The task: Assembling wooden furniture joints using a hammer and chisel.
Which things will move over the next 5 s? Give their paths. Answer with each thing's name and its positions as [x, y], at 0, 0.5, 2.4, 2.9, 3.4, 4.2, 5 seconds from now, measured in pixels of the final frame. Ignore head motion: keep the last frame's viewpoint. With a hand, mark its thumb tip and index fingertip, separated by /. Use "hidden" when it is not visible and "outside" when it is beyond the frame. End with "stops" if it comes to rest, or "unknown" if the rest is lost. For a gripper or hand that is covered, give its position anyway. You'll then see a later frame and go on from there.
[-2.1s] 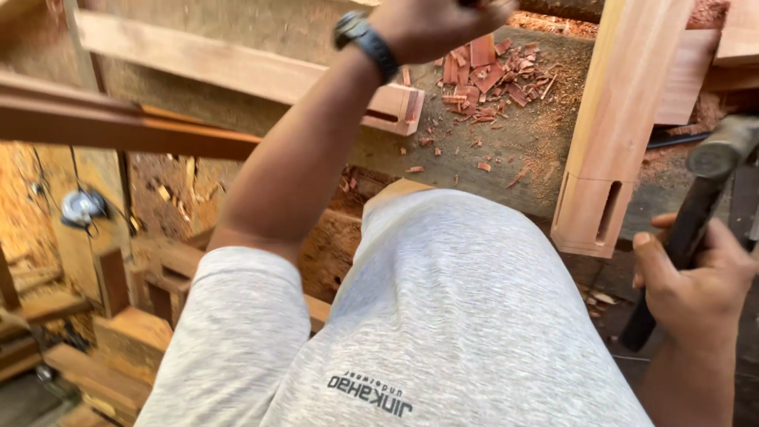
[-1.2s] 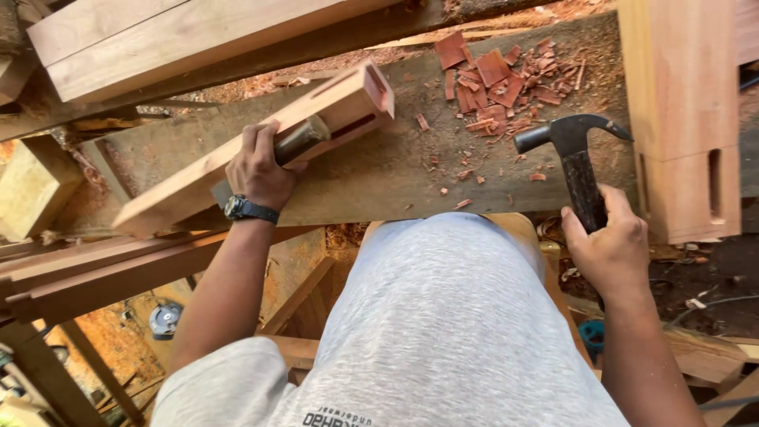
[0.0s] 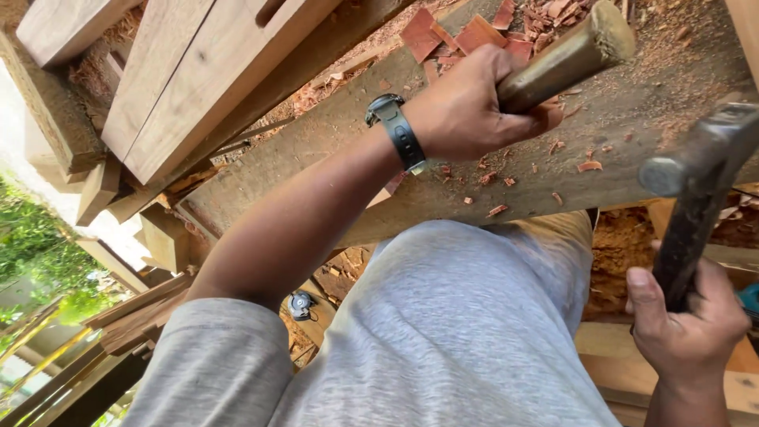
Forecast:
black claw hammer: [690, 225] [686, 245] hidden hidden [736, 74] [501, 236] [373, 339]
wooden-handled chisel: [504, 95] [516, 107] [512, 117] [517, 122] [501, 134] [321, 259] [305, 269]
left hand: [560, 115]/[498, 113] [562, 129]/[519, 129] [547, 140]/[514, 138] [551, 144]/[520, 140] [535, 155]/[515, 149] [357, 263]/[365, 250] [334, 273]/[340, 257]

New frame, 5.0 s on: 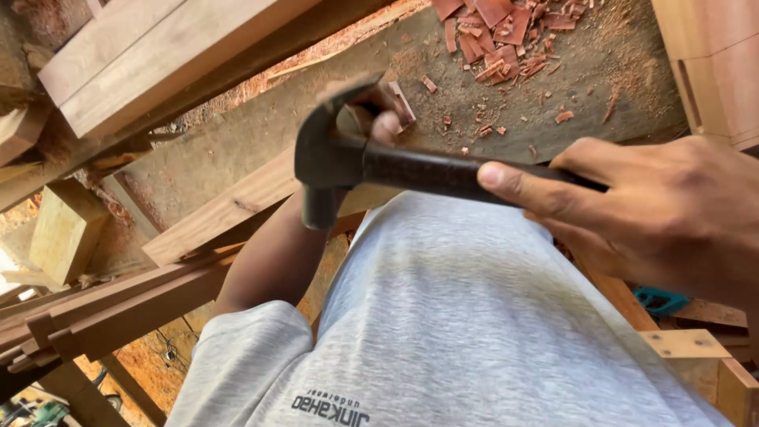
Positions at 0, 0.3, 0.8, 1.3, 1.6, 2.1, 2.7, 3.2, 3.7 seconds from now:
black claw hammer: [433, 173] [455, 141] [401, 182] [446, 169] [482, 147] [449, 177] [440, 173] [457, 160] [433, 178]
wooden-handled chisel: [358, 120] [356, 119] [353, 117] [370, 119] [369, 116] [368, 110] [371, 119] [363, 102] [357, 116]
left hand: [394, 116]/[393, 114] [391, 110]/[391, 114] [402, 117]/[398, 120] [398, 113]/[402, 104] [399, 98]/[399, 98] [409, 118]/[409, 118] [405, 118]/[405, 114] [405, 97]/[401, 112] [408, 117]/[399, 127]
right hand: [547, 220]/[492, 178] [587, 229]/[563, 158] [557, 213]/[536, 162] [557, 218]/[508, 167] [581, 225]/[569, 149] [592, 248]/[577, 184] [546, 219]/[506, 174] [586, 229]/[563, 169] [562, 233]/[540, 183]

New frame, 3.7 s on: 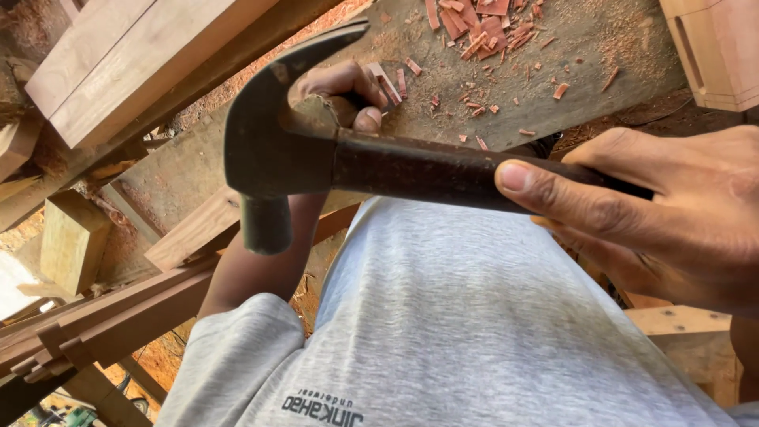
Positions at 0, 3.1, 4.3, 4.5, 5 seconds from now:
black claw hammer: [409, 168] [555, 58] stops
wooden-handled chisel: [332, 110] [262, 79] [267, 86] [272, 88] [302, 159]
tapered wooden leg with mortises: [231, 210] [248, 146] [252, 149] [248, 154] [254, 183]
left hand: [382, 108]/[377, 118] [306, 105]/[291, 84] [313, 114]/[283, 97] [317, 121]/[287, 99] [346, 153]/[319, 122]

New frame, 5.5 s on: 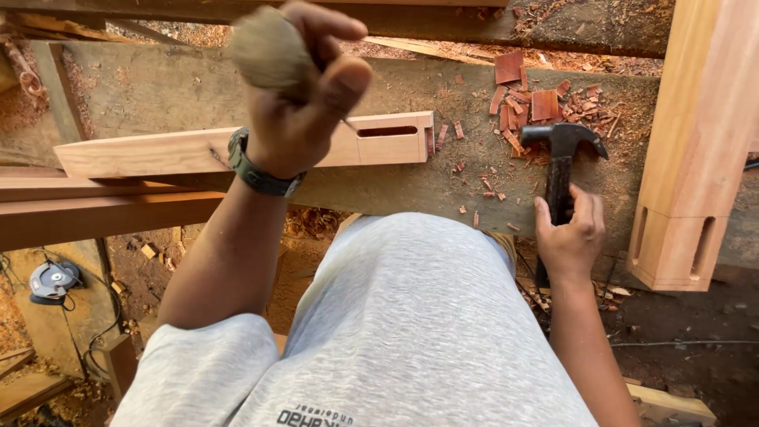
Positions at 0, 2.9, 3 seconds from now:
black claw hammer: [559, 187] [653, 59] [655, 56]
wooden-handled chisel: [296, 71] [428, 125] [431, 126]
left hand: [360, 71]/[349, 58] [459, 110]/[454, 127] [462, 113]/[458, 124]
right hand: [541, 199]/[572, 185] [699, 137]/[709, 97] [694, 133]/[708, 98]

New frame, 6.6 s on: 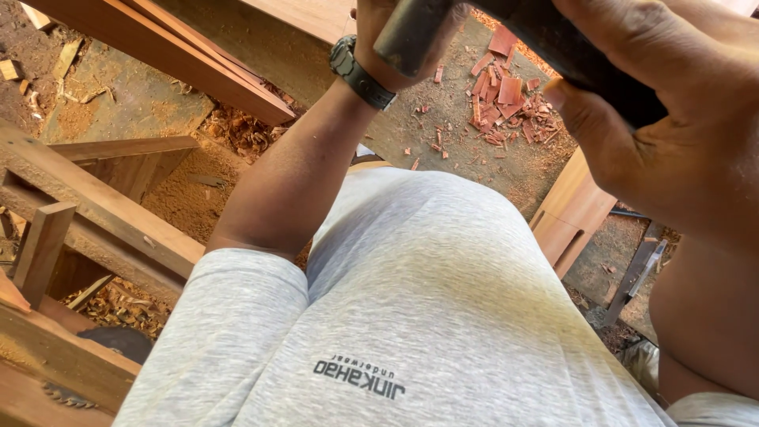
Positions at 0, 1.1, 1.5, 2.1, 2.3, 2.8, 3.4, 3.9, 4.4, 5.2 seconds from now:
black claw hammer: [551, 42] [515, 31] [518, 35] [520, 35] [506, 48] [515, 30] [509, 49] [506, 47] [505, 47] [514, 177]
wooden-handled chisel: hidden hidden hidden [414, 18] outside outside outside outside [398, 2] [432, 13]
left hand: [457, 6]/[439, 16] [449, 19]/[434, 13] [444, 15]/outside [451, 14]/[445, 35] [450, 11]/outside [439, 15]/outside [444, 16]/[436, 11] [433, 19]/outside [458, 16]/outside [481, 5]/outside
right hand: [557, 79]/outside [545, 87]/outside [535, 84]/outside [538, 78]/outside [531, 88]/outside [536, 80]/outside [532, 90]/outside [526, 93]/outside [521, 105]/[533, 17] [509, 188]/[538, 152]

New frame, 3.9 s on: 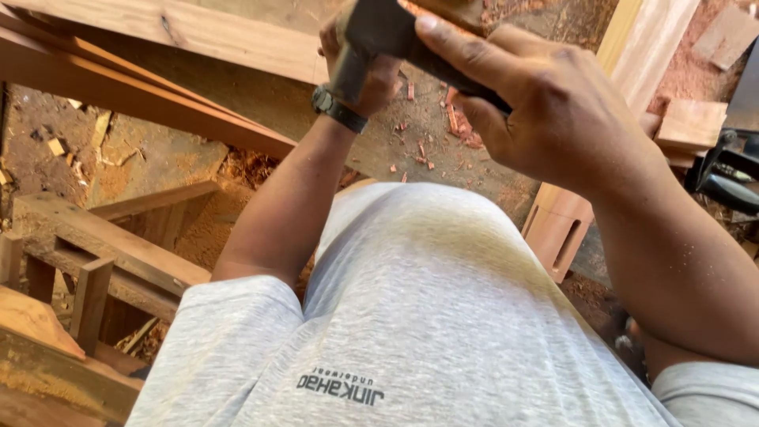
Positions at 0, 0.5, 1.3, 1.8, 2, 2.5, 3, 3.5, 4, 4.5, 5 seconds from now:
black claw hammer: [433, 62] [436, 61] [503, 173] [495, 159] [496, 157] [506, 165] [506, 165] [506, 165] [506, 165] [502, 155] [509, 162]
wooden-handled chisel: [345, 26] [350, 35] [372, 42] [349, 60] [338, 73] [205, 37] [166, 23] [134, 1] outside outside outside
tapered wooden leg with mortises: [190, 28] [190, 28] [190, 28] [190, 28] [190, 28] [194, 30] [185, 19] [194, 1] outside [175, 1] [175, 1]
left hand: [392, 41]/[370, 23] [407, 36]/[407, 0] [416, 25]/[407, 16] [379, 61]/[358, 47] [364, 86]/[344, 62] [250, 48]/[209, 11] [178, 53]/outside [174, 4]/outside outside outside outside
right hand: [460, 99]/[429, 17] [464, 110]/[444, 33] [497, 185]/[521, 146] [486, 172]/[507, 139] [486, 171]/[507, 138] [455, 118]/[462, 111] [403, 88]/[397, 56] [406, 82]/[403, 76] [409, 86]/[411, 57] [482, 168]/[511, 146] [492, 178]/[512, 161]

